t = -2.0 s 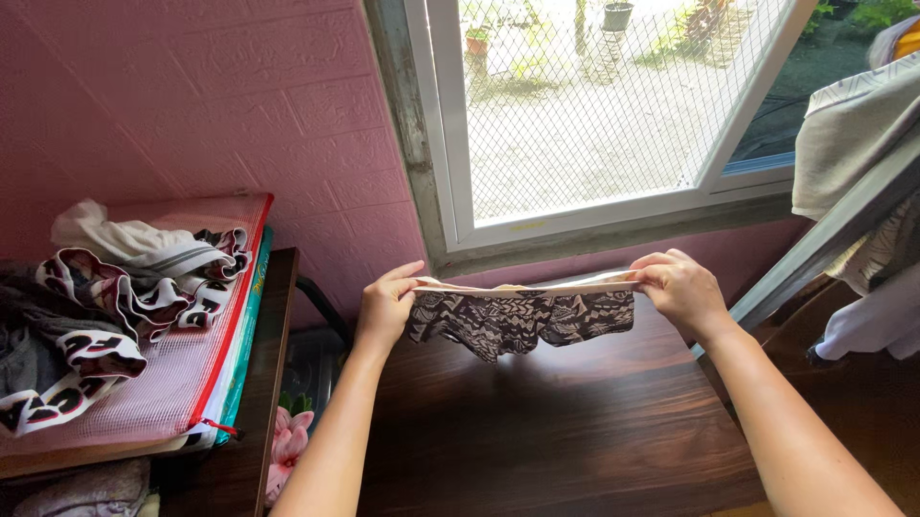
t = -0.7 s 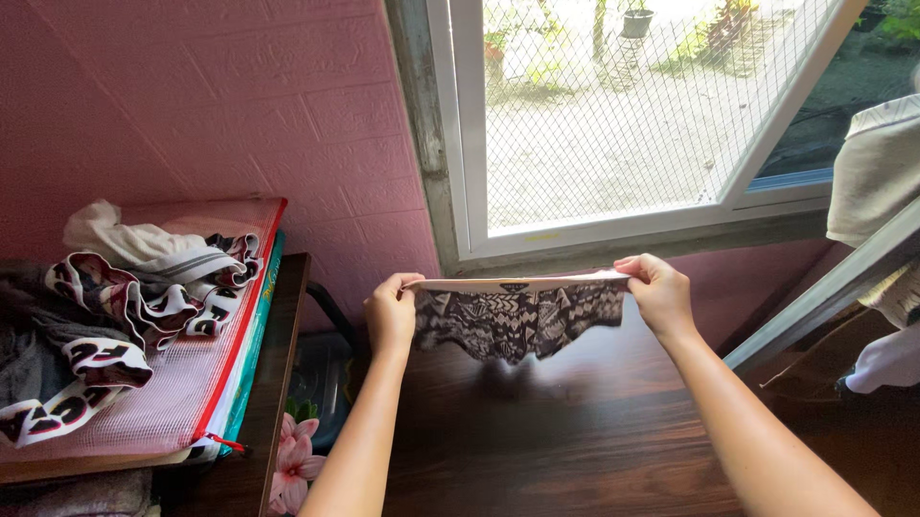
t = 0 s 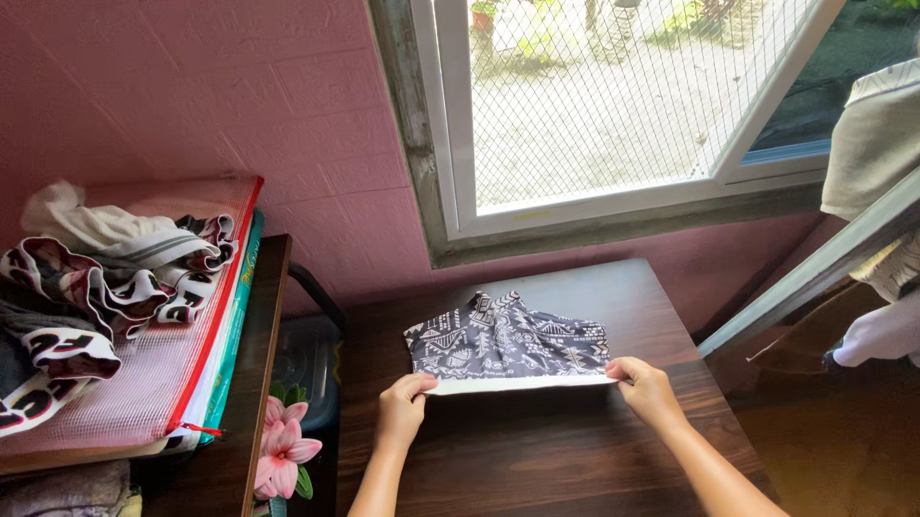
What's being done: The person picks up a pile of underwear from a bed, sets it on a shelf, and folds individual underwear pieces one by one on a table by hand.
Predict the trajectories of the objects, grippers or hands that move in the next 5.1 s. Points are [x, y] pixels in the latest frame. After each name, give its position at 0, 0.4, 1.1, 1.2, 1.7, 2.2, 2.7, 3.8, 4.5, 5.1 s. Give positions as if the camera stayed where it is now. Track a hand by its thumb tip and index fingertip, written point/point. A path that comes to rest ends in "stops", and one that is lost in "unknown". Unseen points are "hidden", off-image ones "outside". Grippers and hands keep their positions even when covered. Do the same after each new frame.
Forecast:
black and white patterned boxer briefs: [507, 348] [511, 367] [509, 366] [508, 365] [507, 360] [504, 357] [508, 355] [507, 357] [508, 360] [512, 347]
left hand: [422, 392]/[432, 380] [433, 430]/[441, 425] [432, 424]/[432, 421] [434, 425]/[432, 422] [428, 398]/[422, 402] [425, 401]/[418, 405] [462, 410]/[494, 388] [493, 382]/[490, 382] [484, 407]/[497, 386] [458, 382]/[462, 372]
right hand: [618, 379]/[615, 374] [618, 406]/[615, 403] [613, 406]/[610, 399] [614, 404]/[614, 397] [610, 377]/[612, 372] [600, 363]/[605, 360] [590, 396]/[571, 370] [530, 379]/[532, 378] [558, 404]/[544, 379] [579, 386]/[565, 367]

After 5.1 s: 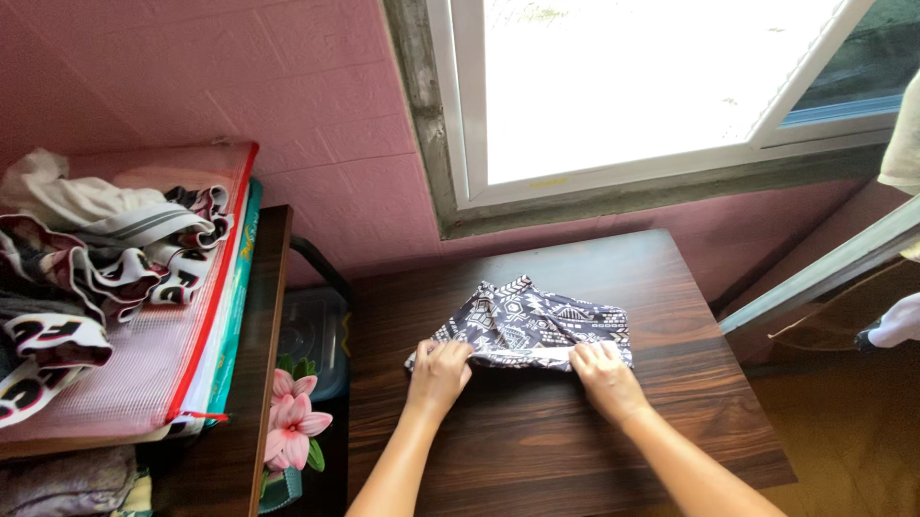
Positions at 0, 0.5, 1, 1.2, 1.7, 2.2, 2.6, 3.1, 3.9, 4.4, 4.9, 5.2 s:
black and white patterned boxer briefs: [520, 327] [533, 339] [541, 388] [533, 386] [536, 372] [541, 363] [546, 368] [569, 360] [569, 364] [576, 362] [566, 363] [567, 363]
left hand: [465, 364]/[468, 353] [446, 351]/[450, 339] [449, 354]/[446, 351] [448, 354]/[438, 344] [519, 379]/[513, 344] [449, 342]/[437, 326] [454, 349]/[440, 348] [491, 320]/[480, 318] [525, 340]/[529, 332] [543, 364]/[539, 362] [513, 347]/[527, 326] [539, 370]/[540, 334]
right hand: [589, 368]/[576, 348] [623, 322]/[620, 314] [614, 334]/[610, 330] [601, 331]/[599, 322] [543, 383]/[537, 348] [510, 367]/[511, 328] [500, 370]/[498, 338] [525, 363]/[503, 332] [547, 329]/[550, 327] [550, 329]/[560, 325] [545, 330]/[558, 321] [560, 328]/[560, 311]

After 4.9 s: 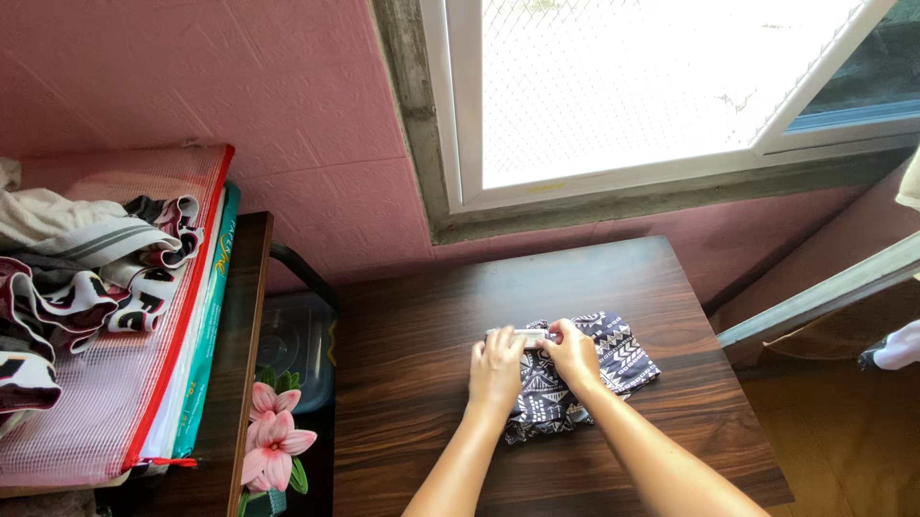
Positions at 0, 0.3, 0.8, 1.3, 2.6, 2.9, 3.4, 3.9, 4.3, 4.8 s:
black and white patterned boxer briefs: [561, 376] [561, 377] [565, 375] [566, 375] [526, 377] [527, 379] [524, 368] stops
left hand: [506, 359]/[520, 337] [532, 383]/[534, 345] [530, 373]/[539, 336] [541, 371]/[538, 342] [481, 355]/[489, 312] [482, 365]/[504, 328] [525, 423]/[526, 376] [514, 421]/[515, 398] [509, 386]/[503, 390] [524, 425]/[536, 393]
right hand: [539, 341]/[552, 332] [555, 340]/[555, 322] [597, 339]/[596, 322] [595, 323]/[614, 326] [503, 342]/[507, 340] [537, 357]/[514, 344] [580, 405]/[548, 380] [562, 441]/[532, 406] [545, 386]/[544, 377] [542, 376]/[545, 373]

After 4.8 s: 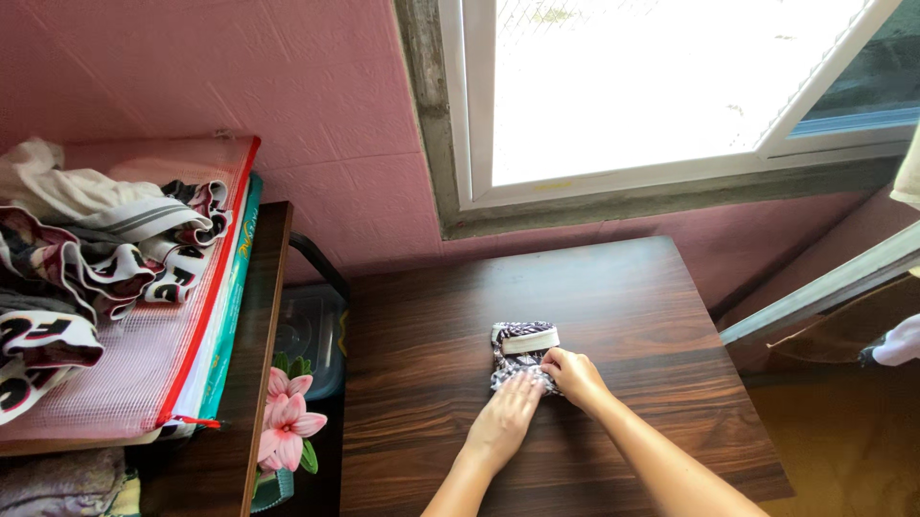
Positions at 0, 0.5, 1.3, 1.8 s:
left hand: [525, 410]/[537, 379] [519, 389]/[528, 371] [518, 363]/[507, 353] [517, 378]/[514, 366]
right hand: [542, 364]/[546, 362] [548, 403]/[536, 365] [544, 353]/[544, 346] [541, 374]/[541, 363]

